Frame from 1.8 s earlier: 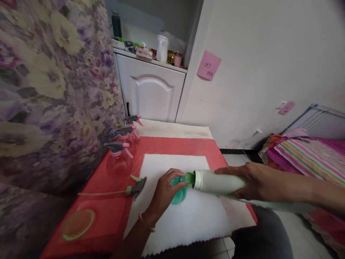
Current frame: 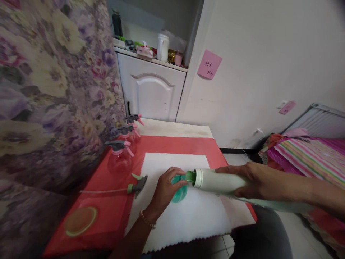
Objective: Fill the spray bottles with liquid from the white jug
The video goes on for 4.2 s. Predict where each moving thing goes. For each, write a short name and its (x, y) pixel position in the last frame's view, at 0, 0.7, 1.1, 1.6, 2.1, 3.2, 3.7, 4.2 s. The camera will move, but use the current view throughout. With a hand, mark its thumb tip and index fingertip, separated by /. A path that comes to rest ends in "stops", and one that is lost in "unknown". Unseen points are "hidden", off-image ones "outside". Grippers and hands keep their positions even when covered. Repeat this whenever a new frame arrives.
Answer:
white jug with green spout: (245, 188) (245, 197) (208, 155) (190, 153) (192, 151) stops
left hand: (186, 182)/(186, 177) (183, 181)/(185, 177) (181, 181)/(184, 174) (179, 184)/(182, 174) (177, 184)/(178, 173) (154, 227)/(160, 198) (130, 192)/(136, 191) unknown
right hand: (238, 195)/(219, 172) (241, 190)/(225, 167) (222, 149)/(221, 135) (197, 154)/(206, 144) (208, 180)/(212, 168) (193, 218)/(189, 211) stops

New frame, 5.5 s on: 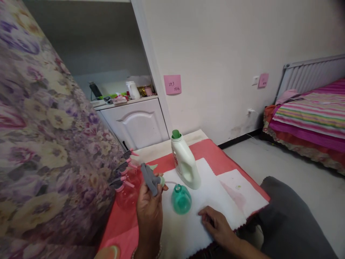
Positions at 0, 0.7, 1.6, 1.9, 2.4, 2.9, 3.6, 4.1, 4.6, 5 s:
gray and green spray head with tube: (151, 179) (175, 179) (176, 181) (176, 181) (178, 181) stops
left hand: (160, 185)/(156, 178) (178, 186)/(176, 181) (179, 188)/(179, 182) (180, 188)/(179, 182) (180, 191)/(178, 184) (170, 190)/(172, 182) (177, 181)/(175, 171) (178, 177)/(176, 165) stops
right hand: (204, 222)/(200, 217) (205, 222)/(200, 217) (205, 222)/(200, 217) (204, 222)/(201, 217) (182, 192)/(179, 183) (179, 192)/(176, 189) (179, 194)/(179, 189) (178, 194)/(177, 188) (178, 193)/(182, 189) (177, 195)/(177, 187)

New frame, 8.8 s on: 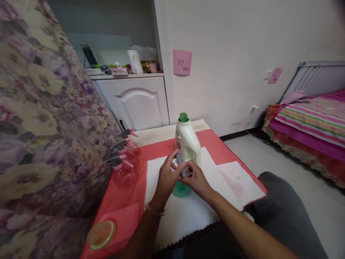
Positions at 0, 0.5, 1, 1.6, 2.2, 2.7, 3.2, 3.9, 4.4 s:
left hand: (183, 163)/(178, 151) (183, 163)/(178, 151) (183, 162)/(178, 151) (184, 163)/(179, 151) (183, 163)/(178, 151) (176, 163)/(172, 150) (166, 183)/(165, 175) (168, 190)/(168, 182) (168, 191)/(169, 184)
right hand: (180, 178)/(183, 171) (181, 178)/(180, 170) (183, 177)/(182, 171) (181, 179)/(181, 170) (182, 176)/(180, 173) (194, 189)/(192, 182) (194, 205)/(193, 200) (200, 210)/(196, 205) (201, 212)/(197, 208)

